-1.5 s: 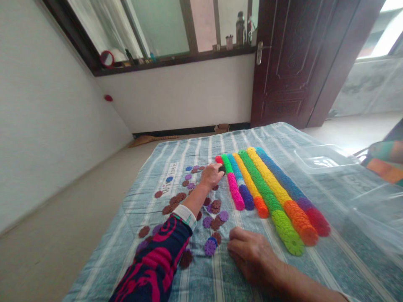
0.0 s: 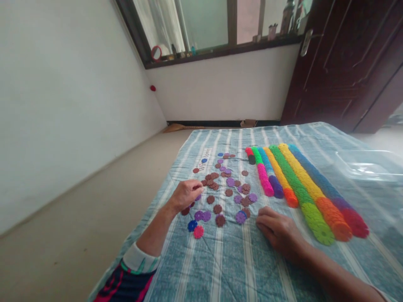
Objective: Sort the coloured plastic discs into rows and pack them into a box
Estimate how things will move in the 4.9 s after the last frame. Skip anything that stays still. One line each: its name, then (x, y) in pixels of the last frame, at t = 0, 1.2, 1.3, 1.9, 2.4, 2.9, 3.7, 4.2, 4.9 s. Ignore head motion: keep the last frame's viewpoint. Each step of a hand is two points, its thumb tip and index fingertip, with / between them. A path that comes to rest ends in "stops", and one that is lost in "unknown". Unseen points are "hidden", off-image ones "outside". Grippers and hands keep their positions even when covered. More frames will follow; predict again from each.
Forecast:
small stack of brown discs: (210, 200) (211, 200) (211, 200) (212, 201) (212, 201) (209, 199) (209, 198) (216, 203) (220, 209)
left hand: (202, 189)/(203, 192) (209, 202)/(209, 201) (209, 202)/(210, 202) (209, 200)/(209, 202) (209, 200)/(209, 202) (208, 198)/(208, 201) (208, 197)/(207, 200) (215, 202)/(213, 203) (218, 211)/(216, 209)

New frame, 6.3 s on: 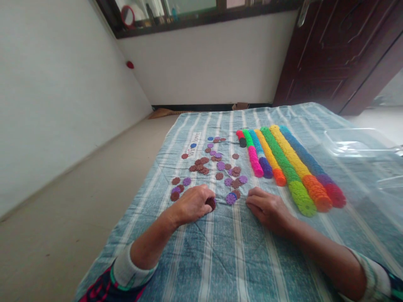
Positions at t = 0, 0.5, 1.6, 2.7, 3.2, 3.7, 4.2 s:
small stack of brown discs: (211, 204) (210, 204) (212, 174) (241, 142) stops
left hand: (207, 208)/(212, 210) (207, 208)/(211, 208) (210, 175)/(212, 178) (237, 142)/(239, 144) (237, 141)/(238, 143) (240, 144)/(239, 140) (240, 144)/(239, 141)

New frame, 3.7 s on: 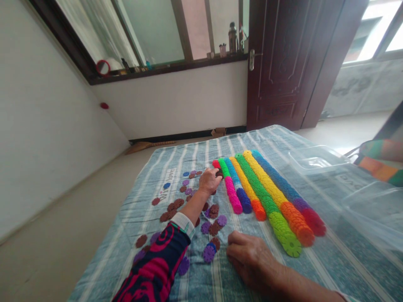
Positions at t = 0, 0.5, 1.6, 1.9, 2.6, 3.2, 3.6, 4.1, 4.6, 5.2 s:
brown plastic disc: (213, 192) (213, 192) (213, 192) (213, 192) (215, 192) (220, 176) stops
left hand: (220, 177)/(219, 172) (220, 177)/(220, 173) (190, 200)/(192, 203) (204, 196)/(206, 200) (212, 192)/(214, 192) (217, 177)/(221, 177) (220, 177)/(222, 178) (220, 179)/(220, 178) (205, 204)/(207, 205) (202, 210)/(205, 208)

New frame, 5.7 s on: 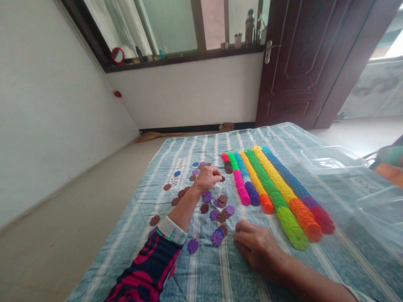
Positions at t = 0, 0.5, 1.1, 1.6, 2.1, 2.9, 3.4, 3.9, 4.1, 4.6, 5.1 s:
brown plastic disc: (222, 179) (229, 170) (229, 171) (229, 171) hidden hidden hidden hidden hidden hidden hidden
brown plastic disc: (222, 203) (222, 203) (222, 203) (221, 202) (227, 176) (229, 170) (230, 171) (230, 171) (230, 171) hidden hidden
brown plastic disc: (224, 198) (224, 198) (224, 198) (224, 198) (224, 198) (224, 198) (224, 198) (223, 203) (224, 202) (229, 171) (229, 171)
left hand: (220, 179)/(221, 181) (226, 170)/(229, 171) (225, 189)/(223, 192) (222, 200)/(221, 199) (227, 176)/(227, 176) (228, 172)/(227, 171) (226, 179)/(225, 181) (222, 204)/(222, 203) (223, 201)/(222, 201) (228, 172)/(228, 173) (228, 171)/(229, 171)

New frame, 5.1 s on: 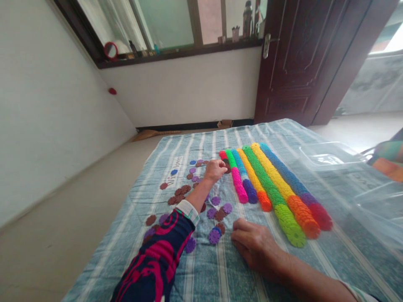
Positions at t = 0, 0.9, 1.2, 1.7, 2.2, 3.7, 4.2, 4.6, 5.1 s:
brown plastic disc: (219, 216) (219, 216) (221, 216) (225, 179) (227, 169) (227, 170) hidden hidden hidden
brown plastic disc: (223, 211) (223, 211) (223, 211) (223, 211) (223, 211) (218, 207) (226, 169) stops
left hand: (225, 169)/(226, 169) (219, 217)/(217, 215) (219, 218)/(217, 218) (223, 179)/(221, 181) (225, 170)/(226, 172) (214, 209)/(212, 209) (221, 171)/(224, 173) stops

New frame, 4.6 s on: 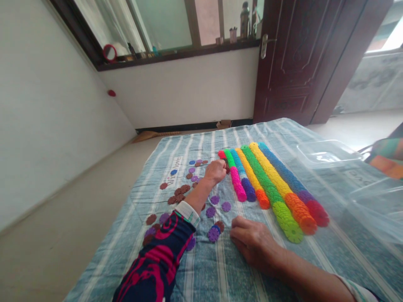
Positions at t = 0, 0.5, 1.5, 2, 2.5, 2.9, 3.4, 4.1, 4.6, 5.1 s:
brown plastic disc: (220, 226) (220, 226) (222, 229) (223, 200) (227, 170) stops
brown plastic disc: hidden hidden (192, 189) (192, 189) (192, 189) (192, 189) (192, 189) (190, 190) (189, 190) (222, 170)
left hand: (223, 170)/(225, 171) (223, 171)/(224, 171) (218, 229)/(217, 228) (221, 201)/(220, 202) (224, 170)/(228, 170) (225, 170)/(228, 169) (222, 172)/(224, 171) (196, 189)/(196, 190) (189, 189)/(191, 190) (220, 171)/(224, 172)

